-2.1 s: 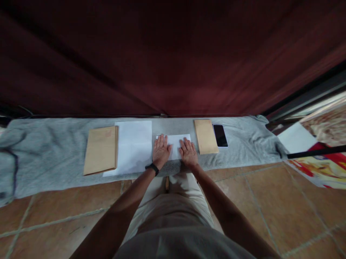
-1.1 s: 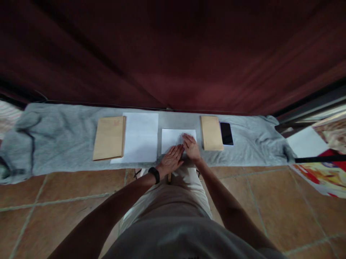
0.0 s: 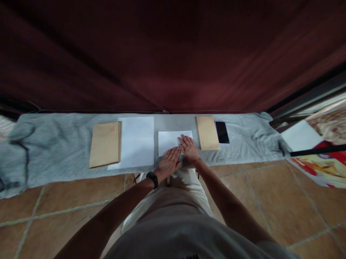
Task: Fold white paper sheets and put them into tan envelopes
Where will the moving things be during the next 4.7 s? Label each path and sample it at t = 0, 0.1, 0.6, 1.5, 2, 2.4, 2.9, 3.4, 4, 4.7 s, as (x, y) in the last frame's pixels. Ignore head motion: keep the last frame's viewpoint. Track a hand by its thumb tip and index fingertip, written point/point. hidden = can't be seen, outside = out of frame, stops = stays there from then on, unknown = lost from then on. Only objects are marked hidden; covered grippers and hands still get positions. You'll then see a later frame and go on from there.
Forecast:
left hand: (180, 163)/(180, 152) (180, 163)/(180, 151) (177, 144)/(177, 135) (172, 144)/(169, 134) (174, 140)/(171, 132) (176, 147)/(175, 137) (179, 158)/(180, 149) (177, 164)/(178, 156) (177, 151)/(178, 144) (177, 144)/(178, 136)
right hand: (181, 146)/(178, 139) (182, 147)/(181, 140) (183, 148)/(182, 140) (182, 143)/(185, 135) (182, 144)/(186, 135) (182, 143)/(186, 135) (174, 145)/(174, 139) (175, 144)/(174, 137) (179, 161)/(176, 154) (178, 161)/(175, 155)

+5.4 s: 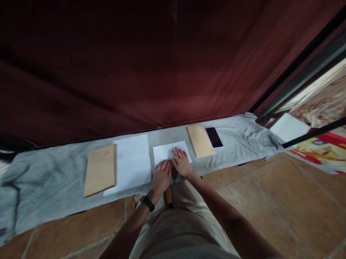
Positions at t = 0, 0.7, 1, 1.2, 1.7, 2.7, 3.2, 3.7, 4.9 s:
left hand: (169, 168)/(170, 161) (166, 155)/(160, 149) (170, 154)/(166, 146) (167, 155)/(160, 147) (167, 155)/(158, 148) (163, 154)/(159, 147) (164, 162)/(162, 153) (171, 165)/(169, 156) (182, 151)/(185, 146)
right hand: (174, 159)/(171, 152) (178, 154)/(180, 146) (175, 151)/(176, 144) (175, 152)/(176, 144) (176, 152)/(180, 143) (178, 144)/(177, 145) (184, 149)/(184, 152) (180, 159)/(179, 151) (173, 167)/(177, 156)

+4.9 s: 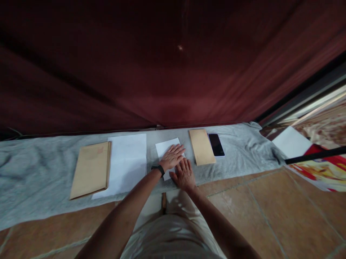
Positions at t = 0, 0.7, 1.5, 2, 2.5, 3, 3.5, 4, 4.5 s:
left hand: (182, 157)/(185, 151) (174, 156)/(174, 147) (177, 188)/(177, 179) (178, 190)/(180, 176) (176, 185)/(179, 174) (176, 170)/(172, 158) (168, 162)/(161, 151) (166, 155)/(159, 145) (166, 155)/(159, 145)
right hand: (171, 173)/(176, 161) (174, 172)/(176, 160) (169, 168)/(164, 161) (178, 168)/(178, 158) (178, 167)/(178, 157) (178, 166)/(178, 157) (178, 166)/(178, 157) (178, 166)/(177, 157) (166, 182)/(164, 171)

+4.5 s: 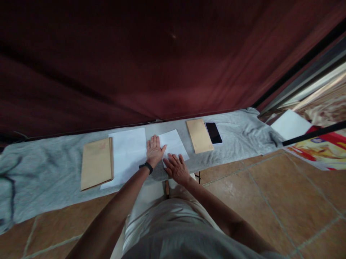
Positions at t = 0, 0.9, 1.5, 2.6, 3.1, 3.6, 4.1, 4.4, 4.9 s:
left hand: (165, 146)/(158, 137) (173, 138)/(170, 131) (164, 137)/(162, 136) (156, 153)/(152, 146) (172, 147)/(171, 140) (166, 149)/(164, 141) stops
right hand: (166, 170)/(164, 161) (166, 172)/(164, 164) (168, 170)/(166, 163) (171, 157)/(169, 149) (170, 158)/(169, 149) (170, 148)/(168, 142) (171, 145)/(173, 137) (174, 147)/(181, 139) (180, 156)/(185, 147)

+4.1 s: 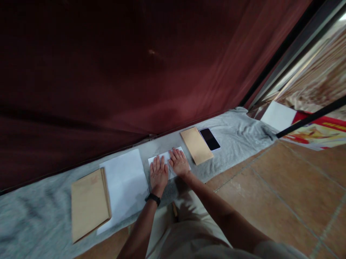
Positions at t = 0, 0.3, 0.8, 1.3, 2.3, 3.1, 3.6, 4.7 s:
left hand: (165, 167)/(163, 157) (166, 166)/(163, 157) (166, 166)/(163, 158) (182, 173)/(179, 163) (170, 185)/(169, 174) (173, 163)/(171, 154) (174, 180)/(175, 169) (177, 191)/(176, 178)
right hand: (169, 161)/(170, 152) (173, 163)/(178, 152) (181, 171)/(185, 160) (185, 174)/(186, 163) (178, 184)/(174, 175) (179, 185)/(174, 177) (179, 185)/(175, 176) (169, 166)/(166, 161)

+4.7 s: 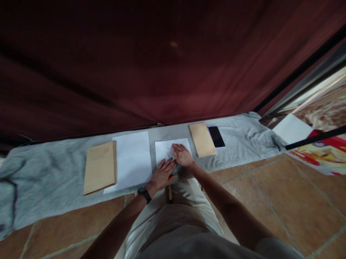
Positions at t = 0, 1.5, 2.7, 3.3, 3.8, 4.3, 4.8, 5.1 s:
left hand: (176, 176)/(178, 165) (176, 152)/(175, 143) (169, 152)/(160, 145) (169, 153)/(160, 145) (176, 160)/(176, 151) (182, 176)/(183, 164) stops
right hand: (173, 153)/(171, 148) (177, 172)/(174, 164) (180, 156)/(185, 147) (185, 170)/(192, 159) (182, 171)/(182, 161) (186, 163)/(183, 156) (173, 144)/(171, 140) (174, 142)/(172, 142)

